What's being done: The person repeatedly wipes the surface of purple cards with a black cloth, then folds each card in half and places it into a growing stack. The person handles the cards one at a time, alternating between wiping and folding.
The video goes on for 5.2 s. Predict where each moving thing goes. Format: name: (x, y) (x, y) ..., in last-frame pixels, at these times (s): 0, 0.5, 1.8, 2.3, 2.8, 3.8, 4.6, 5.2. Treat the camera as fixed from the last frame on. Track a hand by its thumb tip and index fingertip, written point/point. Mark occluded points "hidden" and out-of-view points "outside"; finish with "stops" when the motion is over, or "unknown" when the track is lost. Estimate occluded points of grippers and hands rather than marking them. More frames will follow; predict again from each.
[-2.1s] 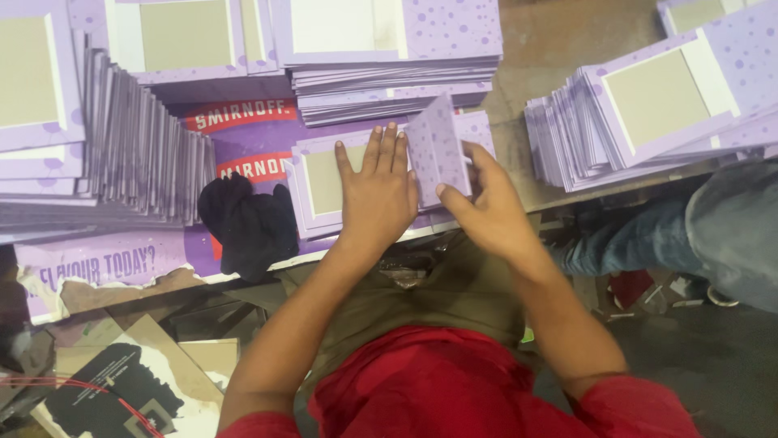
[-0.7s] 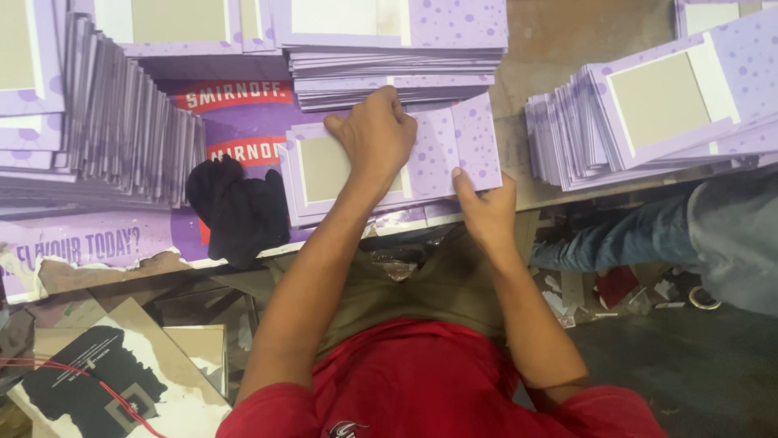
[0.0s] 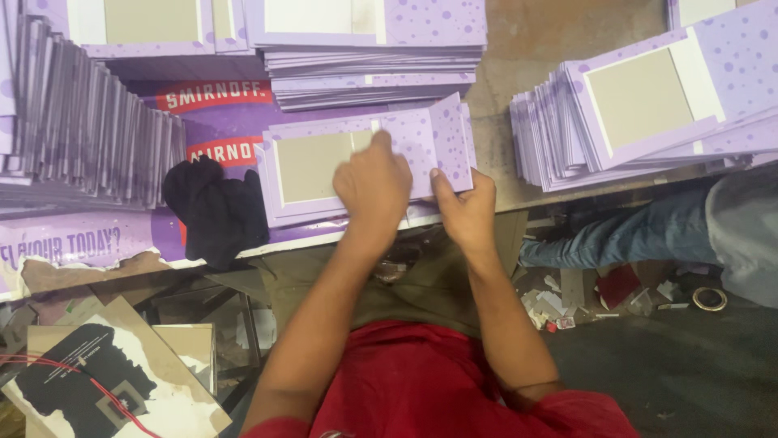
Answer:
purple dotted card: (371, 158) (382, 163) (353, 156) (352, 154) (333, 157) (360, 135) (355, 141) (382, 147)
left hand: (389, 154)/(386, 154) (397, 299)/(398, 289) (398, 196)/(389, 126) (392, 190)/(384, 122) (363, 143)/(346, 78) (487, 118)/(458, 60) (326, 141)/(281, 100) (266, 190)/(268, 157)
right hand: (436, 171)/(435, 168) (442, 174)/(439, 163) (421, 123)/(450, 89) (427, 177)/(465, 134) (387, 175)/(391, 140) (475, 140)/(465, 161) (455, 140)/(452, 140) (488, 139)/(481, 129)

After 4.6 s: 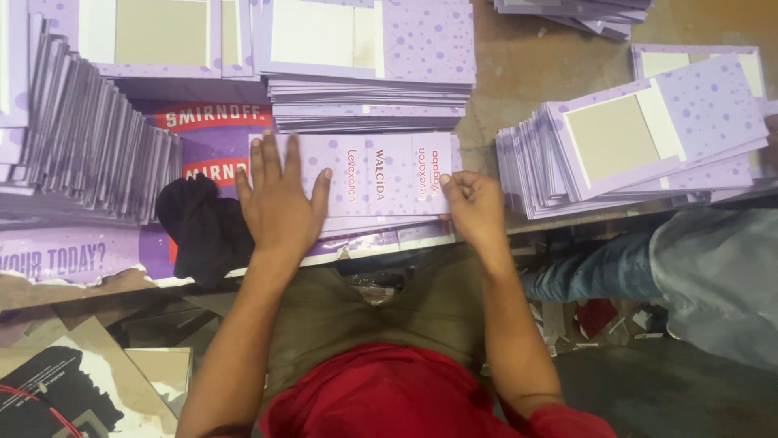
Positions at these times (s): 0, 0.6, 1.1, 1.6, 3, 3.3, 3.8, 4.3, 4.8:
black cloth: (202, 229) (202, 229) (201, 213) (354, 207) (353, 184) (299, 187) (333, 193) (190, 199) (177, 193)
purple dotted card: (353, 175) (378, 182) (374, 187) (368, 180) (340, 196) (342, 197) (341, 198) (321, 188) (321, 188)
left hand: (326, 174)/(286, 136) (267, 218)/(273, 187) (254, 233)/(214, 202) (388, 252)/(371, 212) (401, 199)/(391, 165) (354, 189)/(332, 158) (400, 196)/(389, 169) (233, 196)/(204, 178) (236, 199)/(210, 182)
right hand: (444, 178)/(441, 177) (475, 178)/(469, 169) (448, 193)/(445, 169) (456, 180)/(445, 162) (453, 197)/(434, 185) (448, 197)/(426, 187) (447, 199)/(427, 190) (459, 196)/(453, 152) (664, 195)/(697, 163)

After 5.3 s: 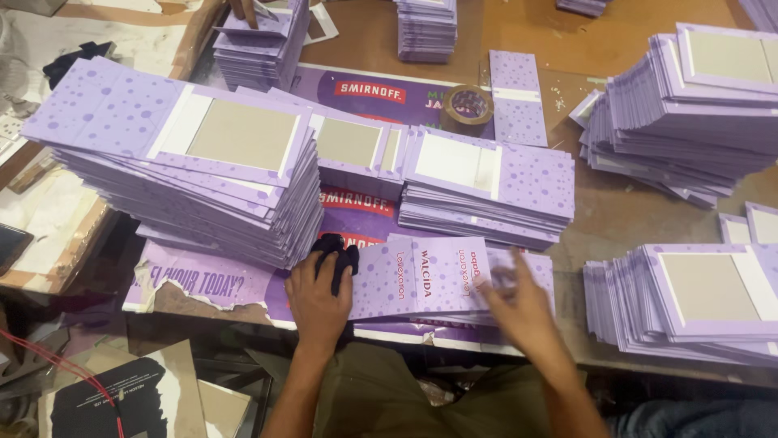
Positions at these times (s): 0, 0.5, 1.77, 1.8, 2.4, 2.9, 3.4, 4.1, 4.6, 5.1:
black cloth: (332, 258) (329, 260) (323, 282) stops
purple dotted card: (413, 276) (416, 281) (475, 262) (480, 252) (492, 177) (518, 164) (495, 186) (481, 177) stops
purple dotted card: hidden hidden hidden hidden (468, 290) (468, 290) (468, 290) (452, 281) (446, 280) (445, 279)
left hand: (348, 272)/(333, 254) (346, 272)/(333, 255) (393, 237)/(376, 213) (398, 230)/(382, 204) (432, 149)/(417, 131) (431, 133)/(438, 129) (408, 182)/(418, 185) (469, 333)/(476, 266) (463, 330)/(478, 271) (468, 333)/(484, 277)
right hand: (482, 282)/(515, 249) (467, 292)/(472, 271) (538, 283)/(541, 259) (540, 276)/(545, 256) (543, 199)/(555, 189) (580, 199)/(578, 181) (551, 210)/(558, 201) (509, 288)/(528, 282) (503, 283)/(528, 283) (500, 280)/(516, 271)

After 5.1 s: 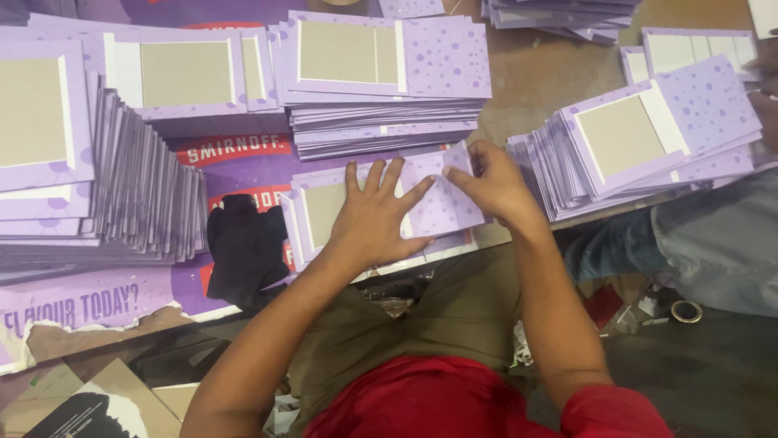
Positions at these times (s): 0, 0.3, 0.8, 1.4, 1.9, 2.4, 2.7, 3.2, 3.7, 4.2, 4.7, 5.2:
black cloth: (247, 248) (247, 248) (247, 248) (247, 248) (247, 248) (247, 248) (247, 248) (247, 248) (250, 233) (443, 189) (426, 207) (331, 176)
purple dotted card: (389, 200) (393, 200) (390, 205) (391, 205) (390, 204) (395, 202) (393, 190) (425, 195) (404, 185) (383, 194) (376, 200) (377, 178)
left hand: (429, 243)/(430, 179) (431, 247)/(425, 182) (431, 240)/(414, 172) (406, 203)/(399, 165) (407, 225)/(403, 206) (414, 206)/(405, 180) (443, 292)/(439, 268) (366, 225)/(381, 180) (290, 240)/(249, 216) (484, 197)/(470, 158) (457, 187)/(448, 159) (351, 195)/(331, 151)
right hand: (447, 174)/(462, 158) (445, 165)/(462, 134) (443, 175)/(456, 153) (450, 178)/(438, 168) (436, 218)/(430, 190) (448, 207)/(433, 189) (457, 185)/(433, 169) (497, 185)/(472, 164) (477, 183)/(476, 167) (470, 187)/(465, 192) (469, 202)/(456, 204) (468, 186)/(459, 184)

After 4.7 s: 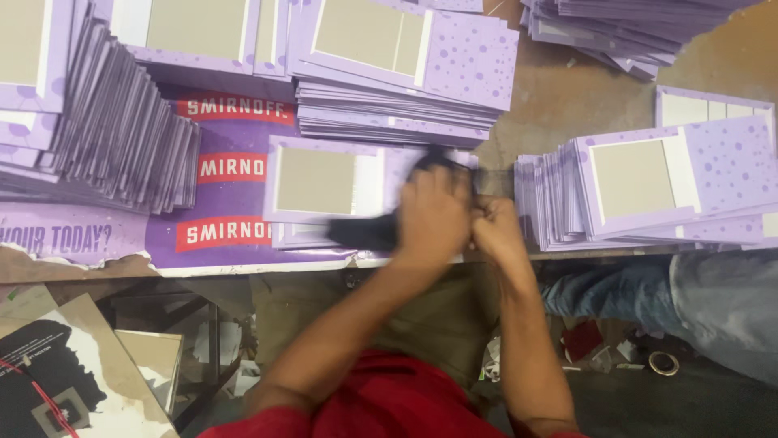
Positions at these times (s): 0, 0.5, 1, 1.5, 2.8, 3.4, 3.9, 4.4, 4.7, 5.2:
black cloth: (419, 201) (324, 140) (379, 193) (377, 196) (235, 178) (264, 180) (310, 187) (251, 168) (225, 190) (225, 190)
purple dotted card: (372, 183) (377, 162) (344, 162) (349, 164) (402, 55) stops
left hand: (457, 188)/(456, 158) (345, 167)/(332, 114) (428, 198)/(438, 164) (446, 202)/(446, 175) (258, 181)/(233, 156) (293, 201)/(273, 165) (356, 174)/(349, 151) (286, 138)/(277, 134) (410, 197)/(399, 149) (415, 197)/(413, 154)
right hand: (467, 208)/(454, 207) (469, 190)/(461, 187) (450, 193)/(472, 146) (454, 192)/(471, 170) (510, 127)/(525, 110) (467, 173)/(475, 165) (461, 184)/(452, 192) (463, 183)/(454, 189) (458, 183)/(463, 178) (434, 201)/(463, 178)

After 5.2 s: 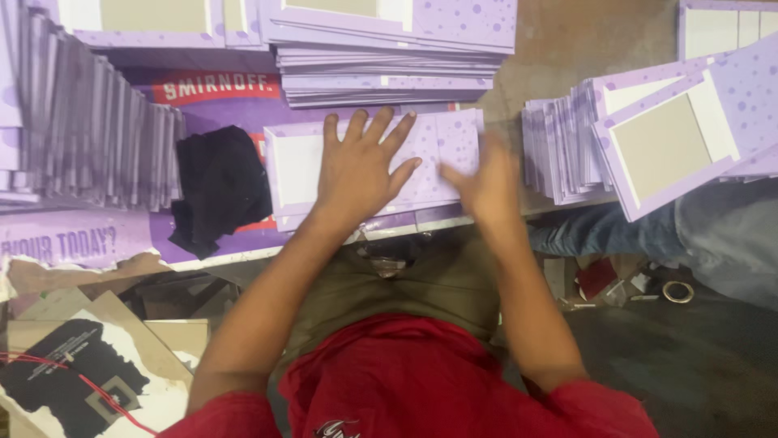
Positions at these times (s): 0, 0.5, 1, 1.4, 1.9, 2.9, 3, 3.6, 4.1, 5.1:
black cloth: (221, 186) (221, 186) (221, 186) (221, 186) (221, 186) (212, 166) (209, 171) (330, 134) (346, 125) (320, 175)
purple dotted card: (374, 163) (368, 159) (366, 152) (380, 155) (363, 164) (385, 141) (384, 141) (379, 136) (373, 138) (373, 146)
left hand: (416, 163)/(409, 116) (385, 140)/(368, 112) (382, 132)/(368, 85) (392, 183)/(374, 117) (362, 194)/(370, 180) (251, 185)/(207, 161) (261, 186)/(215, 159) (389, 105)/(376, 90) (392, 111)/(387, 87) (403, 170)/(402, 159)
right hand: (437, 165)/(466, 135) (429, 167)/(454, 132) (430, 170)/(435, 153) (443, 171)/(451, 143) (485, 132)/(474, 109) (473, 161)/(474, 150) (474, 162)/(475, 152) (475, 158)/(468, 159) (468, 160)/(461, 163) (468, 156)/(462, 158)

